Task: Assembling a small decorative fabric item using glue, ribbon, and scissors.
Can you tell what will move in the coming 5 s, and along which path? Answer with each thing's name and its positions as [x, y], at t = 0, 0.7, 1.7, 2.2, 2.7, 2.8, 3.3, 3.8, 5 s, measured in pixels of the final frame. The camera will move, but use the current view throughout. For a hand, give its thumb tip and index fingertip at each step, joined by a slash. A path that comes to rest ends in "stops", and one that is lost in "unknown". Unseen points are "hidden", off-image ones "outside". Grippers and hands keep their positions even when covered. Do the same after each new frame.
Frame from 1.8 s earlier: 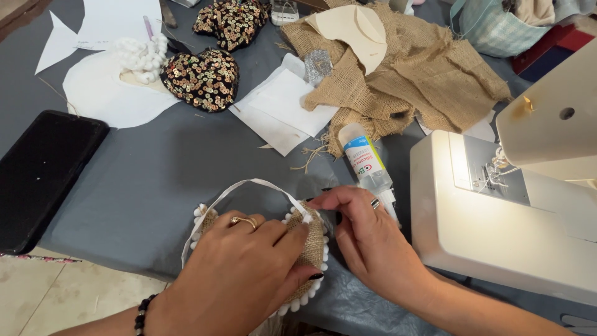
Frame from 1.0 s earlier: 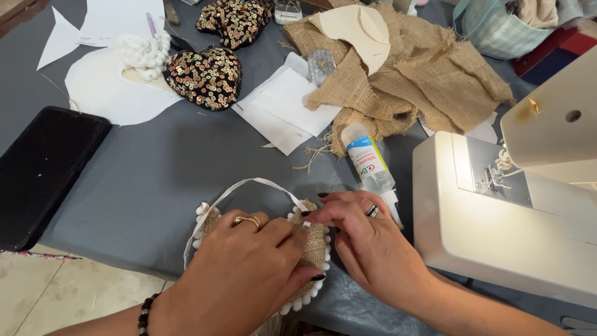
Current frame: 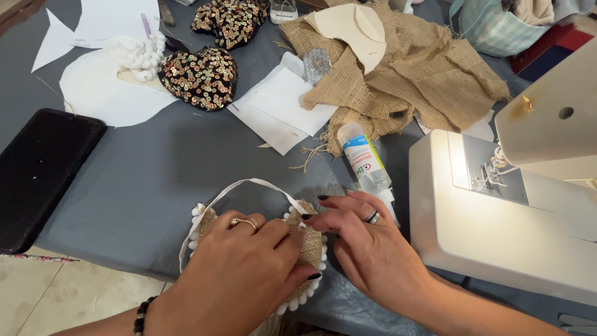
ragged burlap piece: [339, 79] [339, 79] [339, 79] [339, 79] [339, 79] [339, 79] [348, 33] [279, 21] [291, 76]
left hand: [315, 271]/[292, 249] [316, 270]/[292, 250] [318, 272]/[296, 236] unknown
right hand: [345, 237]/[320, 227] [347, 238]/[319, 212] [403, 290]/[368, 252] [432, 326]/[402, 297] outside outside/[529, 326] [543, 282]/[494, 214] [326, 67]/outside outside

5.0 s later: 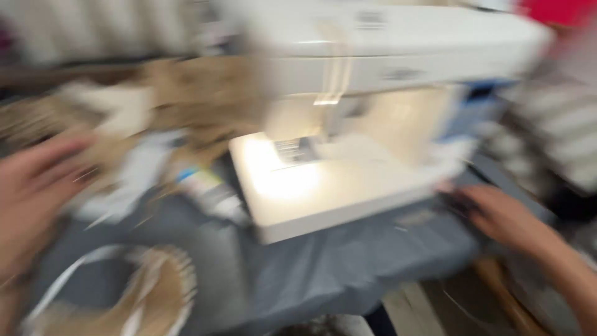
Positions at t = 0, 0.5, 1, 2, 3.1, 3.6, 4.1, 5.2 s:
metal scissors: [434, 211] hidden hidden [197, 181] [173, 195] [138, 206] [138, 198] [148, 149]
ragged burlap piece: [98, 159] [64, 155] [62, 159] [69, 172] [47, 150] [76, 140] [69, 143] [52, 146]
left hand: [81, 182]/[74, 142] [72, 186]/[40, 130] [62, 207]/[38, 138] [65, 224]/[52, 149] [27, 168]/[33, 131] [79, 169]/[68, 140] [89, 174]/[83, 157] [64, 182]/[59, 147]

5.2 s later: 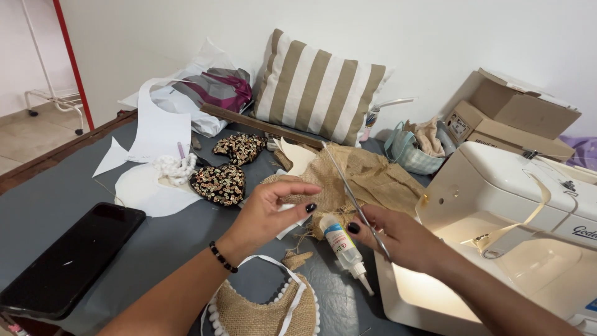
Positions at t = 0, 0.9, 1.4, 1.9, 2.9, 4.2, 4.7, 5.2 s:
metal scissors: [357, 207] [320, 222] [337, 234] [347, 247] [346, 245] [346, 243] [342, 239] [367, 219]
ragged burlap piece: [312, 182] [302, 185] [307, 187] [311, 206] [314, 201] [322, 218] [321, 222] [308, 261]
left hand: [308, 206]/[319, 185] [295, 193]/[297, 160] [295, 194]/[300, 165] [301, 217]/[316, 178] [305, 218]/[307, 162] [297, 231]/[321, 211] [289, 226]/[320, 209] [270, 183]/[279, 171]
right hand: [351, 225]/[358, 240] [322, 246]/[336, 270] [346, 255]/[361, 277] [373, 278]/[385, 291] [366, 274]/[384, 290] [372, 272]/[402, 267] [372, 271]/[404, 264] [369, 246]/[349, 245]

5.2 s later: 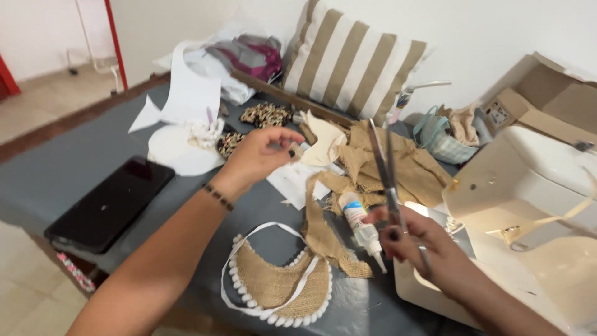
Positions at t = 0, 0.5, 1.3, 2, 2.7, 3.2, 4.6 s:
metal scissors: [392, 198] [397, 170] [354, 209] [350, 209] [302, 164] stops
ragged burlap piece: [323, 233] [323, 233] [323, 233] [323, 233] [323, 233] [319, 186] [318, 175]
tiny burlap patch: [296, 151] [351, 193] [336, 162] [324, 161] [290, 236] hidden [285, 218]
left hand: [293, 155]/[303, 144] [343, 205]/[332, 185] [330, 168]/[315, 152] [323, 166]/[305, 153] [279, 236]/[289, 234] [306, 253]/[314, 255] [271, 224]/[274, 220]
right hand: [388, 227]/[367, 224] [353, 208]/[354, 209] [347, 231]/[357, 246] [342, 236]/[361, 256] [345, 228]/[322, 212] [341, 203]/[331, 196] [378, 238]/[353, 182]

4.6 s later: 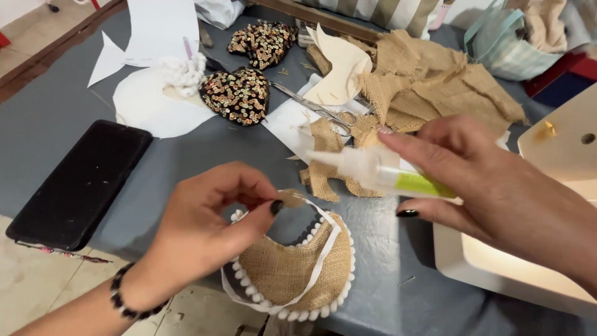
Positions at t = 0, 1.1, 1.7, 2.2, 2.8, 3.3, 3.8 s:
glue bottle: [392, 174] [345, 122] [358, 149] [325, 176] hidden hidden hidden
tiny burlap patch: [290, 198] [354, 162] [362, 166] [363, 166] [366, 168] [366, 171] [366, 174]
left hand: [271, 208]/[275, 200] [348, 164]/[355, 150] [354, 167]/[366, 154] [356, 167]/[367, 152] [355, 170]/[368, 152] stops
right hand: [418, 210]/[386, 139] outside/[480, 37] outside/[465, 74] outside/[442, 93] outside/[440, 109] unknown

